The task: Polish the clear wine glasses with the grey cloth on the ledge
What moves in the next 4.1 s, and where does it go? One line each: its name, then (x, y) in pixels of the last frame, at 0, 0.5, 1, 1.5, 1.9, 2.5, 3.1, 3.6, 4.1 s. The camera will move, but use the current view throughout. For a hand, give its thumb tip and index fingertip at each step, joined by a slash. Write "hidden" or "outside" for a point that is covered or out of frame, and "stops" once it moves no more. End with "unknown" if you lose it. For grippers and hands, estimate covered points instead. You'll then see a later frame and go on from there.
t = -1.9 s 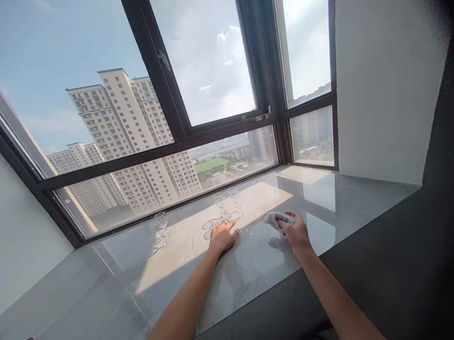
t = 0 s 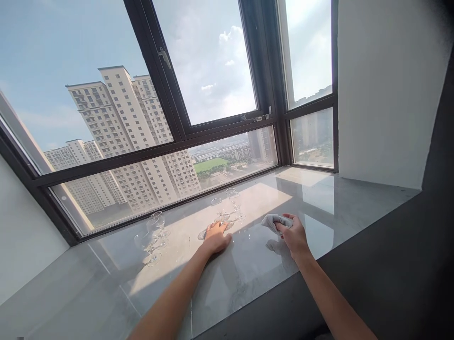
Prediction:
clear wine glass: (218, 210) (171, 241) (172, 230) (172, 221) stops
clear wine glass: (228, 210) (228, 210) (228, 210) (228, 210) (228, 210) (165, 234) (162, 235) stops
clear wine glass: (233, 200) (233, 200) (233, 200) (233, 200) (233, 200) (233, 200) (233, 200) (232, 201) (191, 232)
left hand: (230, 236)/(228, 224) (189, 264)/(188, 252) unknown

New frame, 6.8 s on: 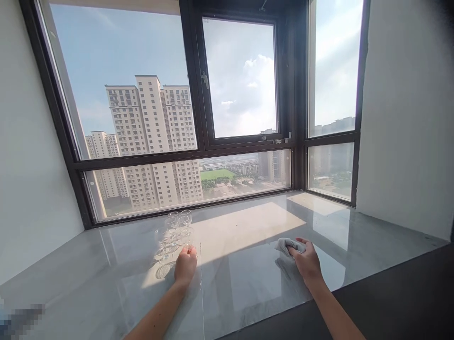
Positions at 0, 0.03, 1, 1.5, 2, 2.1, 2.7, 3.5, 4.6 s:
grey cloth: (289, 246) (289, 246) (260, 254) (267, 238) (264, 252) (263, 255) (264, 234) (243, 230) (244, 249)
clear wine glass: (190, 238) (193, 237) (250, 255) (244, 237) (248, 251) (252, 255) (246, 241) (227, 229) (215, 231)
left hand: (193, 248)/(194, 249) (195, 247)/(197, 249) (243, 259)/(244, 261) (238, 249)/(239, 254) (243, 257)/(243, 257) (247, 259)/(246, 259) (246, 249)/(244, 261) (229, 244)/(233, 248) (231, 235)/(229, 238)
right hand: (288, 244)/(295, 240) (288, 244)/(294, 240) (263, 256)/(259, 244) (266, 238)/(271, 230) (265, 255)/(264, 240) (265, 257)/(263, 242) (265, 230)/(267, 225) (244, 227)/(249, 223) (246, 247)/(247, 236)

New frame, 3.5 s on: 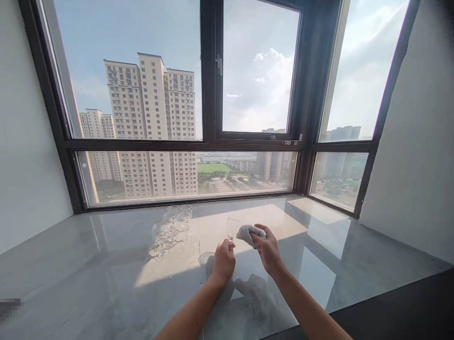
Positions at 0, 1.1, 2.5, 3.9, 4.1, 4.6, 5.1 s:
grey cloth: (249, 233) (249, 253) hidden (259, 245) (253, 245) (265, 238) (256, 249)
clear wine glass: (174, 230) (174, 230) (174, 230) (239, 238) (239, 239) (244, 239) (247, 247)
clear wine glass: (233, 230) (220, 232) (255, 213) stops
left hand: (231, 245)/(235, 249) (235, 236)/(232, 239) (214, 244)/(216, 237) (233, 244)/(234, 239) (229, 247)/(231, 245) (235, 246)/(238, 242) (235, 250)/(243, 247)
right hand: (251, 230)/(256, 225) (252, 251)/(252, 238) unknown

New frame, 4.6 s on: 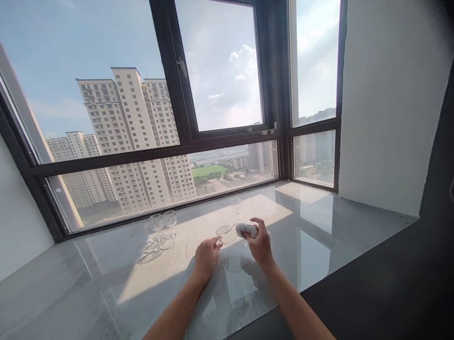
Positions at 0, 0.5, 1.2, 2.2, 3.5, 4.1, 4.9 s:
grey cloth: (246, 230) (238, 243) (254, 226) (257, 224) (259, 226) (249, 236) (241, 248)
clear wine glass: (227, 235) (230, 243) (235, 236) (230, 220) stops
left hand: (219, 245)/(223, 239) (220, 248)/(227, 243) (233, 245)/(233, 253) (233, 232)/(238, 232) (244, 226)/(243, 222) (184, 242)/(181, 233) (160, 240)/(145, 235)
right hand: (247, 232)/(250, 221) (237, 245)/(239, 231) (255, 225)/(263, 220) (260, 223)/(267, 220) (262, 223)/(270, 222) (252, 238)/(252, 223) (247, 255)/(240, 230)

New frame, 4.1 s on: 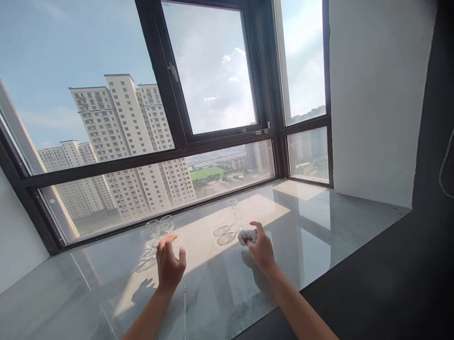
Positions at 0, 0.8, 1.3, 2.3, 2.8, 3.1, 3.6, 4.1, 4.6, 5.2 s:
grey cloth: (247, 237) (240, 250) (236, 247) (213, 255) (229, 240) (224, 246) (230, 244) (235, 249) (237, 250) (237, 257)
clear wine glass: (143, 253) (148, 249) (145, 243) (206, 253) (212, 245) (209, 248) (212, 250) (217, 255) (221, 257) (223, 261)
left hand: (182, 247)/(178, 238) (158, 246)/(143, 242) (156, 244)/(149, 238) (200, 255)/(209, 245) (203, 252)/(207, 245) (198, 254)/(203, 248) (198, 255)/(205, 251) (205, 258)/(212, 251) (211, 261)/(216, 254) (216, 264)/(219, 265)
right hand: (250, 239)/(250, 224) (246, 256)/(238, 232) (245, 253)/(235, 232) (224, 259)/(214, 247) (231, 243)/(233, 231) (227, 248)/(228, 235) (231, 246)/(233, 234) (236, 251)/(237, 240) (236, 253)/(239, 242) (241, 262)/(234, 244)

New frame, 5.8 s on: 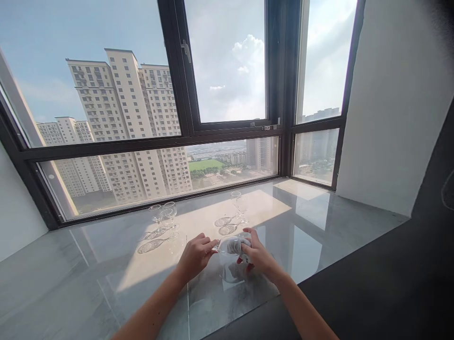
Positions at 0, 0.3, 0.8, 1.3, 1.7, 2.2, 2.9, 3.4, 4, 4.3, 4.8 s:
grey cloth: (238, 246) (237, 242) (238, 243) (239, 242) (243, 244) (237, 249) (235, 242) (223, 259) (277, 219) stops
clear wine glass: (226, 247) (225, 245) (225, 244) (226, 245) (228, 246) (227, 251) (224, 235) (201, 226) (248, 223) (248, 216) (248, 214)
left hand: (215, 249)/(220, 243) (216, 249)/(220, 243) (216, 249)/(219, 242) (215, 249)/(219, 241) (221, 251)/(222, 253) (218, 254)/(220, 254) (221, 241)/(223, 247) (211, 233)/(218, 233) (250, 234)/(250, 233) (251, 228)/(251, 231) (253, 227)/(247, 222)
right hand: (240, 242)/(242, 229) (242, 244)/(240, 231) (241, 239)/(247, 225) (241, 243)/(245, 222) (246, 245)/(248, 227) (246, 248)/(237, 236) (237, 238)/(246, 230) (225, 256)/(230, 241) (277, 216)/(291, 212) stops

